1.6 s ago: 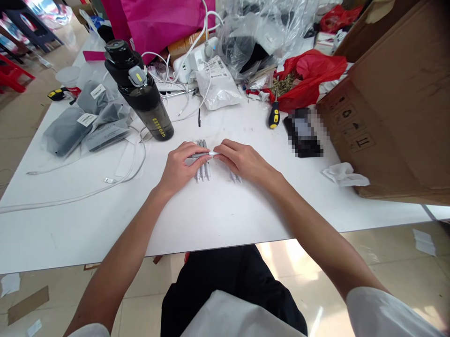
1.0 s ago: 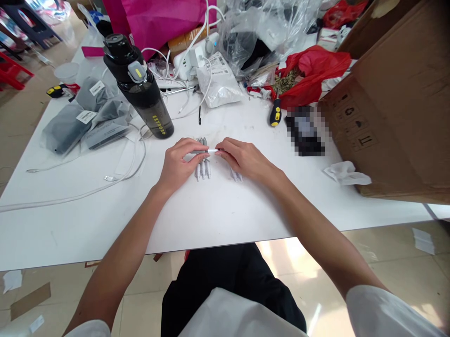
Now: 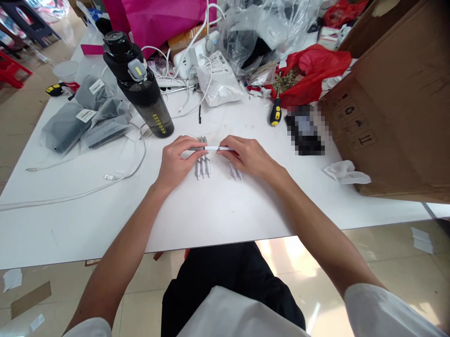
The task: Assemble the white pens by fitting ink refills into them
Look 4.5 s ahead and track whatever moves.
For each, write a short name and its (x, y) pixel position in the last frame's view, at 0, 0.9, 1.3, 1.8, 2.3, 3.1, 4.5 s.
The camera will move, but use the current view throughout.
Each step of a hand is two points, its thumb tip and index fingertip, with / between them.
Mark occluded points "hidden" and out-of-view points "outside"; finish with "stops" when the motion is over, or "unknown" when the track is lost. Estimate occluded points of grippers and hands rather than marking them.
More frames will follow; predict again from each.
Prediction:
white pen with grey grip: (211, 148) (215, 144) (220, 148) (247, 136) (263, 138) (270, 124) (272, 126)
white pen with grey grip: hidden (229, 161) (229, 161) (229, 161) (229, 161) (253, 161) (273, 128)
left hand: (211, 150)/(208, 147) (212, 150)/(208, 147) (219, 154)/(214, 153) (191, 132)/(199, 140) (221, 164)/(229, 164) (251, 159)/(254, 163) (179, 117)/(185, 134)
right hand: (218, 153)/(219, 152) (222, 140)/(225, 141) (224, 131)/(235, 145) (271, 93)/(257, 118) (282, 97)/(275, 125) (281, 81)/(268, 108) (284, 84)/(276, 107)

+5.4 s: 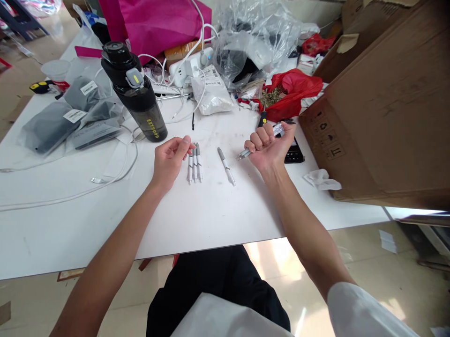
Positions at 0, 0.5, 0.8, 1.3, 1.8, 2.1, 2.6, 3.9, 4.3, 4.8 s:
white pen with grey grip: (260, 140) (261, 140) (261, 139) (261, 141) (261, 141) (260, 142) (262, 142) (219, 154) (229, 164) (231, 166)
white pen with grey grip: (262, 142) (262, 142) (263, 141) (262, 143) (262, 143) (262, 144) (263, 144) (217, 158) (214, 155) (224, 158)
left hand: (192, 135)/(194, 150) (193, 137)/(195, 151) (193, 137)/(195, 152) (196, 138)/(196, 153) (196, 139)/(197, 153) (198, 139)/(196, 153) (198, 139)/(197, 153) (200, 152)/(204, 150) (206, 152)/(216, 151) (215, 151)/(224, 153)
right hand: (288, 110)/(273, 138) (290, 108)/(274, 138) (297, 103)/(273, 137) (285, 108)/(272, 139) (299, 101)/(271, 139) (291, 105)/(272, 139) (298, 104)/(275, 140) (227, 142)/(213, 154) (225, 167)/(217, 163) (238, 166)/(231, 163)

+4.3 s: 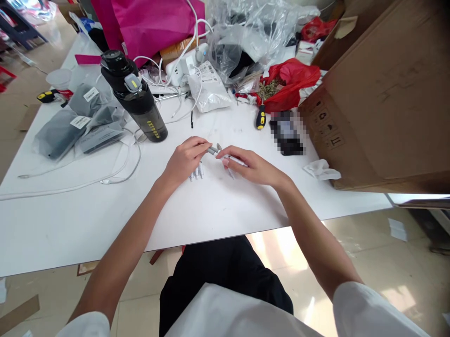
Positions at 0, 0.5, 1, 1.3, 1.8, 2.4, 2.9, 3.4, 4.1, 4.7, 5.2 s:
white pen with grey grip: (213, 152) (223, 153) (223, 150) (223, 157) stops
white pen with grey grip: (226, 162) (226, 162) (238, 158) (237, 159) (239, 160) (237, 162) (238, 158) (235, 159) stops
white pen with grey grip: (191, 161) (191, 161) (191, 161) (191, 161) (191, 161) (191, 161) (191, 161) (191, 161) (191, 161) (190, 162) (187, 151)
left hand: (206, 149)/(215, 147) (215, 148)/(224, 149) (216, 140)/(221, 130) (233, 154)/(225, 142) (228, 153)/(227, 144) (231, 180)/(233, 163) (232, 178)/(236, 160) (234, 178)/(239, 164) (235, 176)/(236, 164) (193, 152)/(189, 148) (189, 154)/(188, 147)
right hand: (223, 162)/(217, 159) (237, 161)/(230, 159) (222, 177)/(229, 155) (223, 176)/(228, 162) (226, 174)/(227, 159) (228, 182)/(225, 157) (240, 168)/(237, 158) (238, 163)/(231, 158) (236, 161)/(232, 154) (232, 164)/(230, 157) (225, 179)/(224, 159)

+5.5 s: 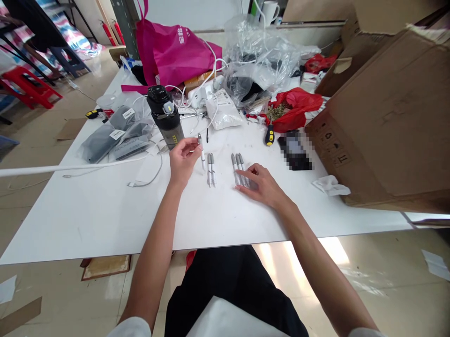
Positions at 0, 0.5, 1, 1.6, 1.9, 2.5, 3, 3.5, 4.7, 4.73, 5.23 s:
white pen with grey grip: (240, 169) (240, 169) (240, 169) (240, 169) (240, 169) (240, 169) (240, 169) (239, 172) (248, 177) (248, 177) (251, 161)
white pen with grey grip: (236, 169) (236, 169) (236, 169) (236, 169) (236, 169) (236, 169) (236, 169) (234, 171) (248, 174) (247, 174) (254, 159)
white pen with grey grip: (244, 169) (244, 169) (244, 169) (244, 169) (244, 169) (244, 169) (244, 169) (243, 172) (252, 181) (252, 181) (247, 165)
white pen with grey grip: (201, 153) (220, 154) (224, 155) (225, 158) (224, 158) (223, 160) (200, 158) (208, 170) hidden hidden hidden
left hand: (201, 147)/(198, 144) (213, 149)/(206, 150) (218, 148)/(219, 148) (218, 149)/(212, 155) (216, 148)/(216, 151) (215, 148)/(215, 151) (194, 137)/(194, 146) (216, 145)/(215, 154) (218, 176)/(238, 164) (218, 176)/(238, 164) (222, 164)/(231, 163)
right hand: (237, 187)/(235, 173) (228, 168)/(226, 157) (225, 160)/(227, 168) (225, 162)/(228, 170) (224, 162)/(228, 170) (222, 163)/(225, 172) (233, 155)/(235, 153) (228, 165)/(240, 165) (232, 166)/(230, 172) (232, 166)/(231, 172) (261, 130)/(229, 155)

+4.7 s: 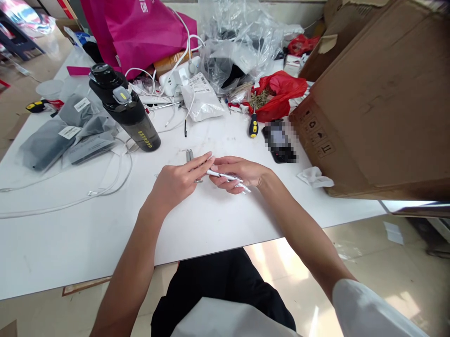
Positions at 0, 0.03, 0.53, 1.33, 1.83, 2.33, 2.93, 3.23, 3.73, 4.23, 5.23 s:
white pen with grey grip: (229, 179) (228, 179) (231, 160) (225, 161) (230, 167) (240, 162) (256, 151) (254, 152) (227, 170) (218, 176) (224, 171)
white pen with grey grip: (227, 176) (227, 176) (234, 158) (220, 161) (226, 166) (237, 160) (253, 150) (251, 151) (223, 169) (214, 176) (217, 170)
white pen with grey grip: (233, 183) (233, 184) (227, 166) (230, 161) (234, 170) (244, 164) (259, 154) (257, 155) (232, 172) (222, 176) (232, 173)
white pen with grey grip: hidden hidden hidden hidden hidden (187, 178) (165, 170) (167, 171) (175, 177) (172, 175) (165, 172)
left hand: (196, 178)/(217, 164) (196, 179)/(218, 164) (200, 165)/(210, 163) (229, 170)/(227, 187) (233, 176)/(227, 194) (214, 158)/(215, 168) (169, 129)/(177, 146) (168, 129)/(175, 146) (192, 142)/(192, 159) (187, 138)/(187, 156) (145, 129)/(156, 145)
right hand: (209, 168)/(209, 174) (209, 168)/(209, 174) (239, 124)/(206, 154) (219, 135)/(207, 147) (243, 120)/(235, 147) (255, 122)/(252, 148) (279, 118)/(269, 140) (277, 116)/(268, 141) (211, 175)/(223, 173) (208, 206)/(210, 191) (227, 162)/(232, 157)

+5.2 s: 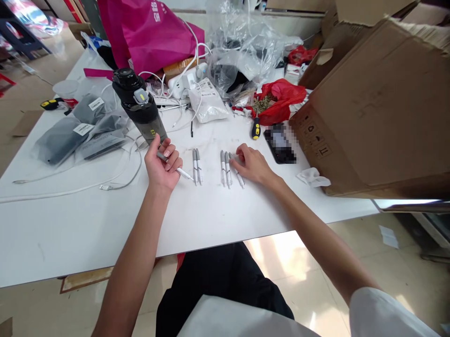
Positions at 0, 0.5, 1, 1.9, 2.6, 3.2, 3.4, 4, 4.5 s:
white pen with grey grip: (175, 167) (177, 166) (178, 167) (178, 167) (177, 168) (178, 167) (178, 168) (178, 166) (189, 161)
left hand: (159, 126)/(169, 141) (158, 137)/(170, 141) (160, 140)/(172, 142) (157, 140)/(171, 143) (157, 139)/(169, 143) (160, 137)/(171, 144) (161, 138)/(172, 144) (159, 141)/(171, 142) (175, 145)/(178, 137)
right hand: (231, 160)/(236, 157) (228, 152)/(238, 162) (221, 159)/(234, 164) (219, 181)/(222, 169) (226, 156)/(230, 154) (224, 155)/(228, 153) (225, 155)/(228, 153) (225, 154)/(229, 152) (217, 153)/(219, 155)

